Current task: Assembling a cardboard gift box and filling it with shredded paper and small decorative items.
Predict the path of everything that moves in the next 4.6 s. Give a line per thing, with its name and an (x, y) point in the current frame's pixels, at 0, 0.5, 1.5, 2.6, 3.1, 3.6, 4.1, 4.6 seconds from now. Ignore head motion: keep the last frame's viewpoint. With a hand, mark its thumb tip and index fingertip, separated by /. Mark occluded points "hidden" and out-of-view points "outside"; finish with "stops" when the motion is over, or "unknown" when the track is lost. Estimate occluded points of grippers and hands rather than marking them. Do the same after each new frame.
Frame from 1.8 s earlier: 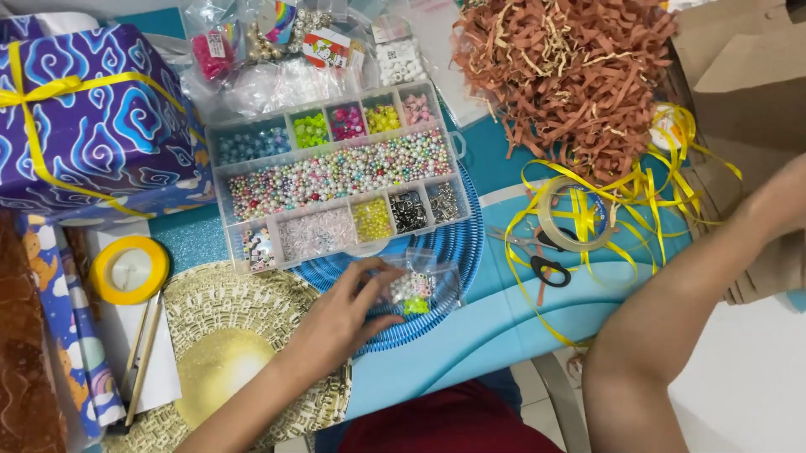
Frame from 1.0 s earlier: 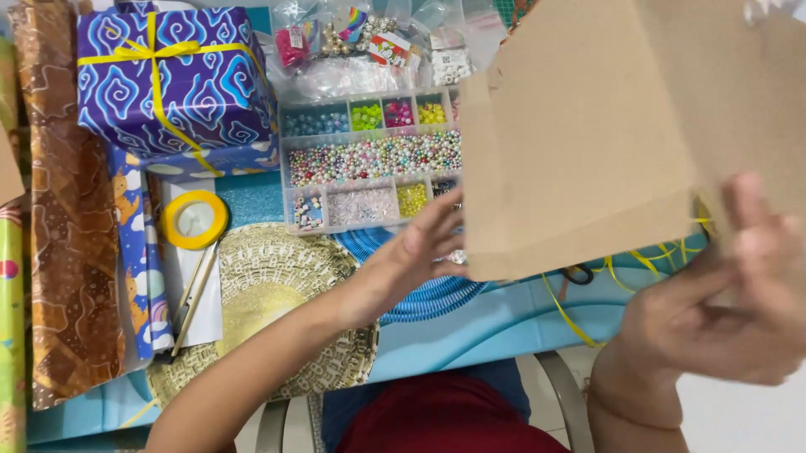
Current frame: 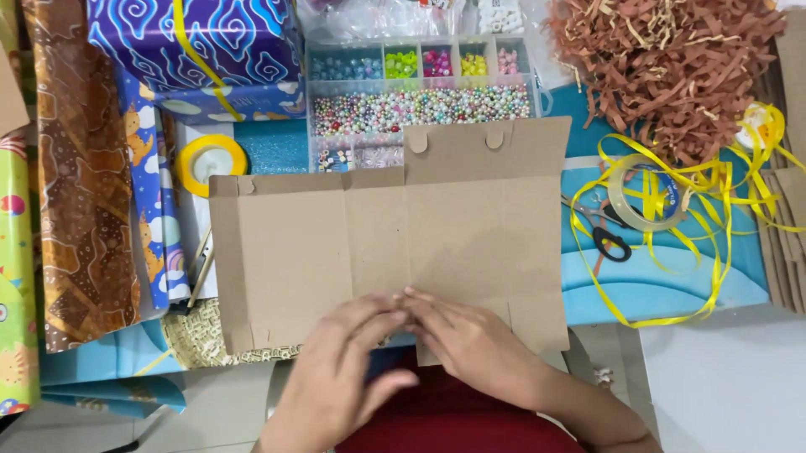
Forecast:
left hand: (398, 372)/(380, 307) (441, 367)/(439, 316) (461, 345)/(453, 294) (396, 339)/(420, 307) (390, 364)/(379, 290) (322, 340)/(324, 330) (348, 316)/(336, 308) (307, 347)/(300, 328)
right hand: (418, 331)/(404, 308) (552, 357)/(516, 313) (476, 346)/(479, 283) (465, 315)/(477, 293) (460, 309)/(444, 259) (482, 295)/(457, 293) (392, 342)/(395, 309) (399, 316)/(338, 331)

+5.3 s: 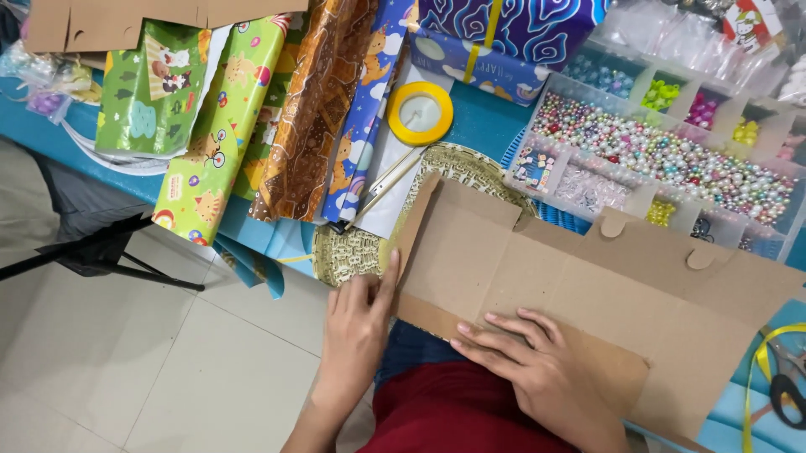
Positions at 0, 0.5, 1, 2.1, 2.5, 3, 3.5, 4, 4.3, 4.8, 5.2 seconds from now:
brown cardboard box blank: (573, 296) (577, 301) (569, 296) (572, 300) (564, 298) (569, 300) (569, 303) (565, 304) (566, 305) (570, 311) (597, 312)
left hand: (372, 292)/(390, 253) (446, 258)/(452, 203) (407, 229)/(456, 192) (443, 284)/(461, 221) (477, 271)/(502, 239) (491, 240)/(545, 225) (509, 335)/(537, 252) (435, 249)/(458, 223) (434, 219)/(432, 213) (432, 216)/(435, 187) (497, 218)/(501, 220)
right hand: (510, 348)/(454, 340) (508, 357)/(454, 345) (507, 353)/(456, 343) (504, 354)/(454, 342) (502, 354)/(453, 342) (503, 352)/(474, 335) (490, 345)/(533, 276) (487, 345)/(530, 273) (485, 345)/(529, 273) (491, 341)/(530, 274) (491, 337)/(527, 272)

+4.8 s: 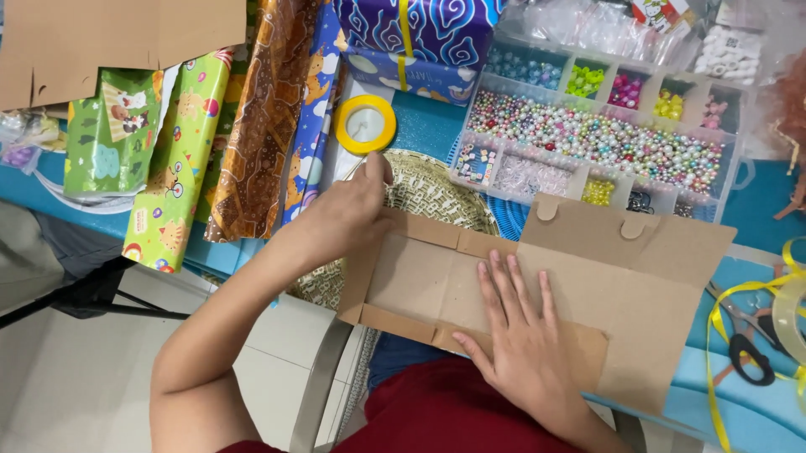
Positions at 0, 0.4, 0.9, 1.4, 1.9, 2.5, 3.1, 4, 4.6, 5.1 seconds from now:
brown cardboard box blank: (523, 296) (540, 294) (554, 295) (549, 298) (542, 298) (521, 296) (519, 293) (518, 304) (515, 302) (509, 303)
left hand: (387, 221)/(385, 193) (431, 215)/(437, 216) (442, 194)/(448, 238) (532, 241)/(512, 235) (519, 309)/(511, 263) (496, 347)/(498, 263) (531, 395)/(567, 333) (515, 401)/(559, 348) (516, 400)/(557, 348) (503, 391)/(546, 345)
right hand: (452, 334)/(479, 265) (453, 330)/(475, 263) (445, 335)/(465, 268) (464, 342)/(463, 303) (487, 374)/(500, 336) (595, 382)/(638, 341) (580, 362)/(642, 326) (581, 304)/(581, 272) (557, 293)/(583, 243) (622, 296)/(676, 250)

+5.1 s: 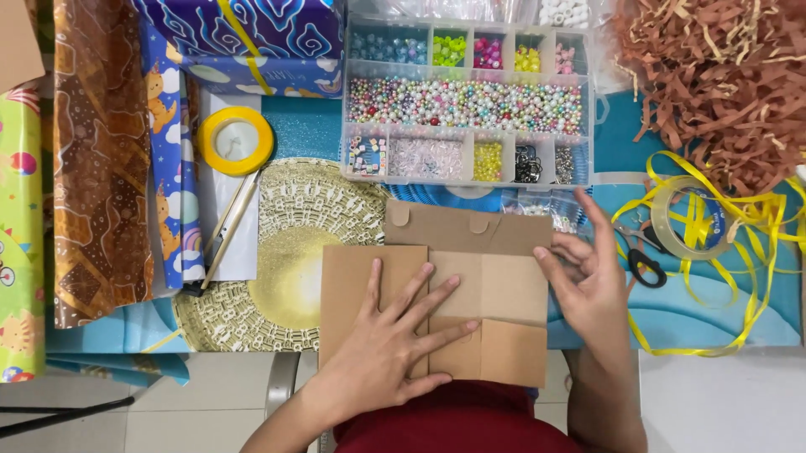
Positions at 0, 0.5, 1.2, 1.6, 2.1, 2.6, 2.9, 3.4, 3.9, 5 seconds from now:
brown cardboard box blank: (438, 292) (434, 291) (435, 284) (435, 283) (431, 283) (426, 285) (416, 281) (433, 285) (436, 287) (418, 286)
left hand: (455, 380)/(481, 322) (456, 377)/(480, 318) (448, 335)/(459, 285) (447, 326)/(448, 273) (442, 327)/(445, 273) (444, 327)/(475, 296) (442, 341)/(451, 308) (458, 347)/(476, 301) (445, 347)/(486, 310) (458, 341)/(455, 302)
right hand: (535, 254)/(569, 198) (554, 294)/(523, 288) (505, 330)/(526, 280) (502, 322)/(537, 254) (516, 350)/(513, 293) (483, 317)/(478, 276) (407, 330)/(404, 276) (568, 299)/(535, 234) (511, 301)/(524, 241) (429, 320)/(435, 263)

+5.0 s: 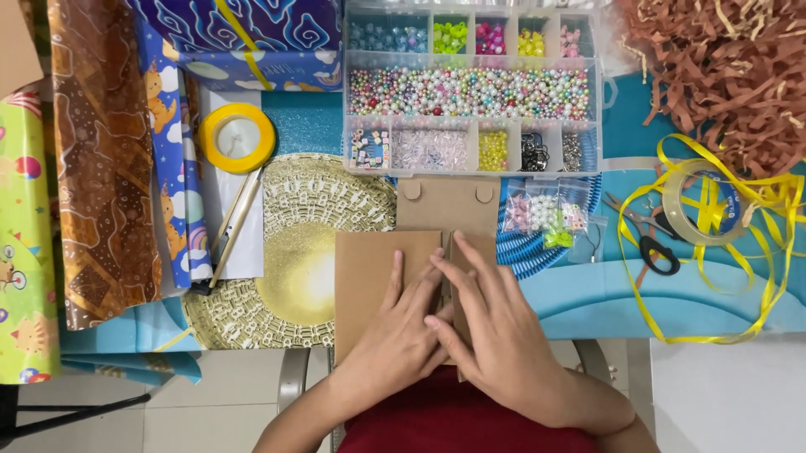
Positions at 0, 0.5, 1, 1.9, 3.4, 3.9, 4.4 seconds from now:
brown cardboard box blank: (422, 279) (423, 275) (422, 282) (403, 290) (396, 286) (398, 287) (402, 291)
left hand: (463, 334)/(459, 294) (425, 306)/(419, 242) (455, 377)/(435, 258) (413, 394)/(376, 366) (468, 357)/(462, 309) (466, 356)/(457, 304) (469, 358)/(458, 301)
right hand: (434, 314)/(438, 256) (403, 311)/(434, 229) (425, 388)/(435, 330) (555, 225)/(535, 205) (478, 309)/(432, 259) (455, 326)/(408, 253) (466, 331)/(416, 245)

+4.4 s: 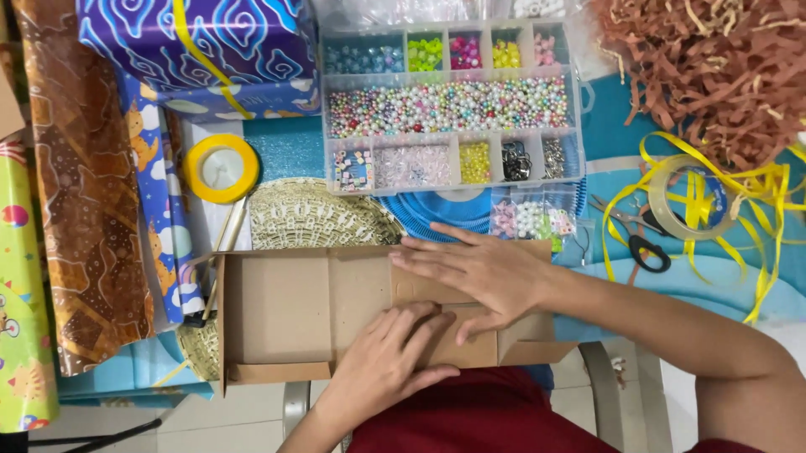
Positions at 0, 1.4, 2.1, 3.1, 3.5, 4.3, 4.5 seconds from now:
brown cardboard box blank: (390, 311) (391, 287) (383, 285) (374, 274) (379, 277) (372, 280) (371, 281)
left hand: (461, 374)/(447, 316) (430, 345)/(404, 281) (460, 357)/(451, 308) (481, 372)/(495, 328) (481, 368)/(497, 327) (480, 370)/(503, 328) (478, 369)/(504, 328)
right hand: (456, 347)/(402, 265) (577, 335)/(573, 292) (519, 369)/(510, 332) (509, 339)/(516, 339) (505, 347)/(511, 357) stops

